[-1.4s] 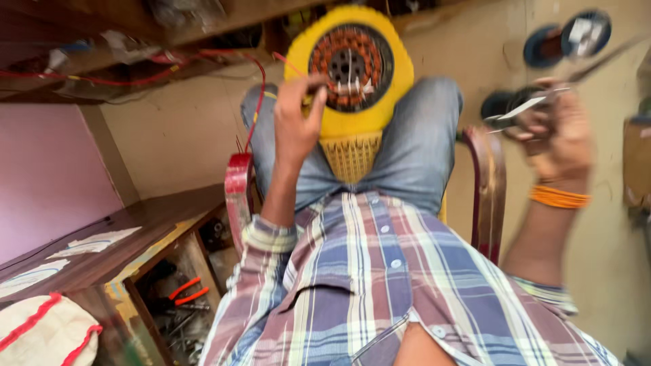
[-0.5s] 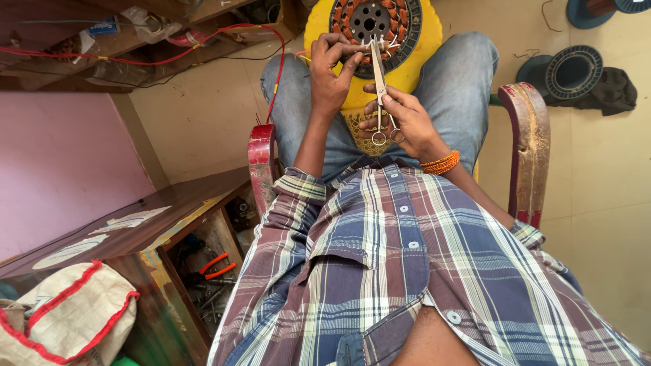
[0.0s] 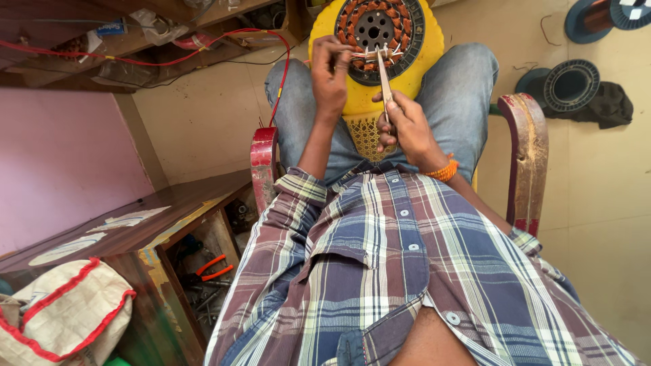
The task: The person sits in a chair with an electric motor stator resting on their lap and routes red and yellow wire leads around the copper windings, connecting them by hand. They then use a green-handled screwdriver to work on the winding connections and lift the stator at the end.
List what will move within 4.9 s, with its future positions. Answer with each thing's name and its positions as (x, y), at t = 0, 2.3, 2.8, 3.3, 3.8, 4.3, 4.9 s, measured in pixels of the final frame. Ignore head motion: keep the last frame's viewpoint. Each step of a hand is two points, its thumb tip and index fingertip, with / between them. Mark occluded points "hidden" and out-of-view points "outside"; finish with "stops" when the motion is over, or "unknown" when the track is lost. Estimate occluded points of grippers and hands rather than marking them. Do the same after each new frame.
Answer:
metal scissors: (386, 89) hidden outside outside outside hidden hidden
copper-wound motor stator with wire leads: (374, 33) (376, 48) stops

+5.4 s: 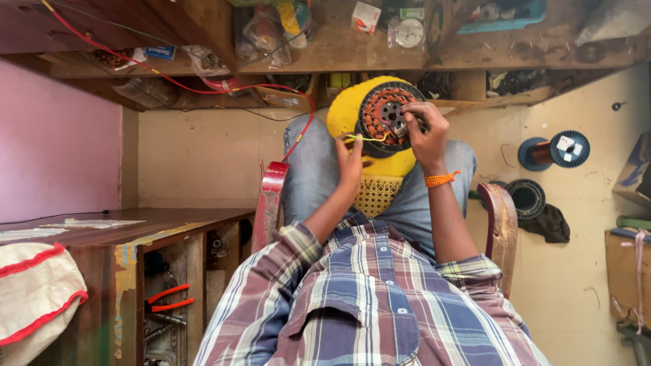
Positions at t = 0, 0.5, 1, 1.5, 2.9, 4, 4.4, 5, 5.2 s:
left hand: (364, 134)/(356, 129) (375, 145)/(378, 132) (370, 142)/(373, 134) (376, 157)/(378, 136) (374, 152)/(383, 140) (375, 157)/(379, 142) (319, 102)/(330, 105) (325, 101)/(328, 102) (320, 115)/(323, 115)
right hand: (408, 114)/(408, 112) (475, 178)/(472, 176) (411, 200)/(411, 193) (412, 201)/(411, 193) (411, 207)/(409, 197) (411, 206)/(410, 197) (412, 203)/(410, 195) (390, 164)/(405, 124) (376, 156)/(390, 94)

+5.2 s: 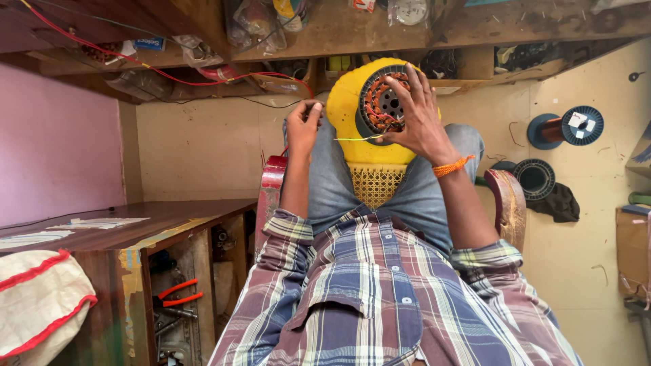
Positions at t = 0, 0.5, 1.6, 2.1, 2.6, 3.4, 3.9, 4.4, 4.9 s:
left hand: (318, 104)/(322, 104) (380, 95)/(377, 81) (370, 94)/(365, 87) (393, 97)/(407, 90) (397, 99)/(404, 92) (307, 91)/(319, 99) (378, 140)/(377, 116) (354, 119)/(361, 117) (367, 102)/(368, 91)
right hand: (378, 145)/(391, 79) (445, 137)/(451, 122) (406, 190)/(405, 177) (407, 190)/(407, 178) (404, 192)/(404, 179) (399, 156)/(406, 125) (382, 133)/(381, 123) (369, 132)/(365, 116) (387, 110)/(388, 98)

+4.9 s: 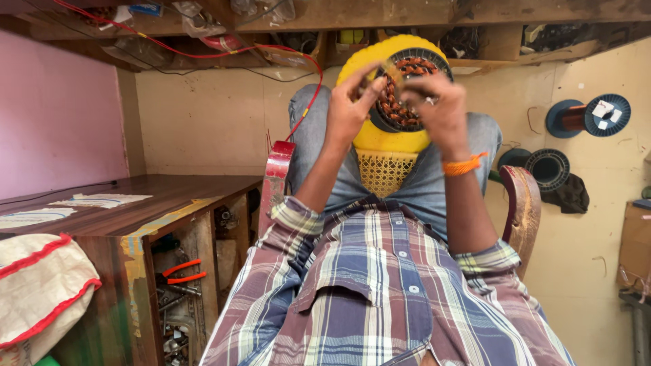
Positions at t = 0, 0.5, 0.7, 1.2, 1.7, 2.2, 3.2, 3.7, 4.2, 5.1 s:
left hand: (381, 87)/(383, 74) (416, 109)/(409, 97) (411, 108)/(408, 100) (413, 92)/(409, 87) (415, 93)/(414, 81) (413, 87)/(409, 82) (413, 91)/(392, 36) (407, 93)/(408, 50) (411, 96)/(406, 43) (413, 94)/(403, 41)
right hand: (403, 97)/(405, 84) (426, 71)/(425, 64) (412, 66)/(415, 56) (424, 60)/(436, 58) (433, 64)/(453, 28) (421, 79)/(421, 63) (413, 92)/(418, 84) (425, 70)/(428, 64) (419, 72)/(424, 69) (420, 93)/(425, 91)

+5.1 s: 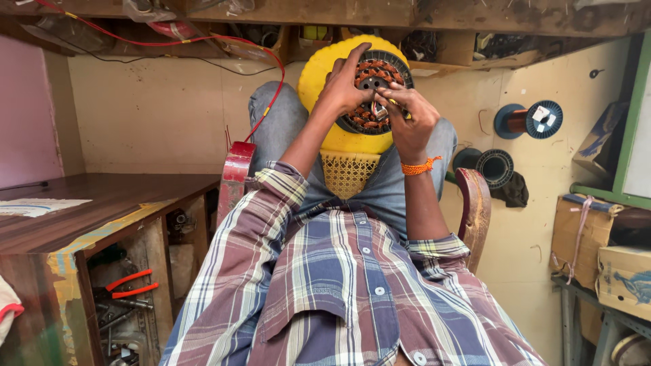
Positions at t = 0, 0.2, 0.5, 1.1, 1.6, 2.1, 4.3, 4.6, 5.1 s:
green-handled screwdriver: hidden hidden hidden hidden hidden hidden (543, 31) (465, 117) (437, 108)
left hand: (375, 95)/(366, 42) (380, 95)/(364, 41) (381, 92)/(368, 49) (368, 96)/(350, 53) (342, 100)/(341, 81) (341, 77)/(344, 62) (323, 78)/(324, 77) stops
right hand: (381, 97)/(386, 95) (386, 85)/(389, 87) (387, 73)/(388, 82) (512, 113)/(493, 121) (442, 120)/(438, 125) (424, 126)/(425, 125) (550, 34)/(560, 21) (472, 114)/(489, 106) (429, 111)/(455, 91)

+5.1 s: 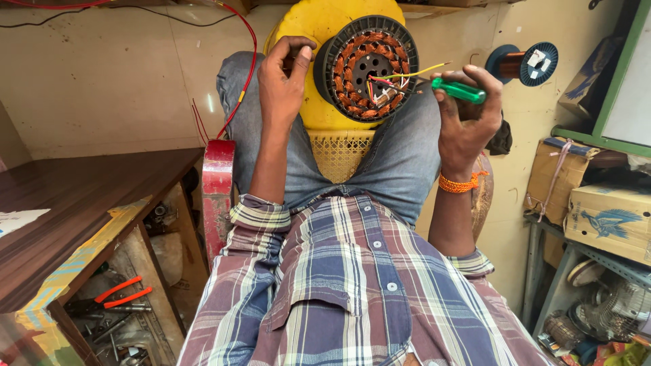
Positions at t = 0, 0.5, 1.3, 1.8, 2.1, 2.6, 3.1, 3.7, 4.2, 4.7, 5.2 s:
copper-wound motor stator with wire leads: (371, 73) (371, 73) (371, 73) (371, 73) (371, 73) (368, 68) (352, 66) (348, 64) (358, 69) stops
green-handled screwdriver: (446, 86) (427, 90) (441, 92) (482, 91) (477, 99) (431, 109) (433, 110) (438, 108) (440, 75) (430, 77) (425, 72)
left hand: (308, 48)/(309, 45) (309, 43)/(310, 44) (318, 50)/(320, 49) (321, 53)/(322, 52) (340, 26)/(340, 22) (398, 106)/(409, 93) (381, 83)/(383, 31) (378, 75)/(387, 22) (375, 91)/(377, 61) (383, 92)/(381, 73) (383, 110)/(389, 85)
right hand: (436, 89)/(468, 68) (424, 93)/(442, 72) (441, 97)/(462, 86) (481, 96)/(501, 87) (484, 102)/(499, 86) (432, 110)/(450, 97) (436, 111)/(451, 100) (443, 109)/(457, 97) (435, 77)/(455, 65) (426, 76)/(441, 64) (415, 73)/(430, 65)

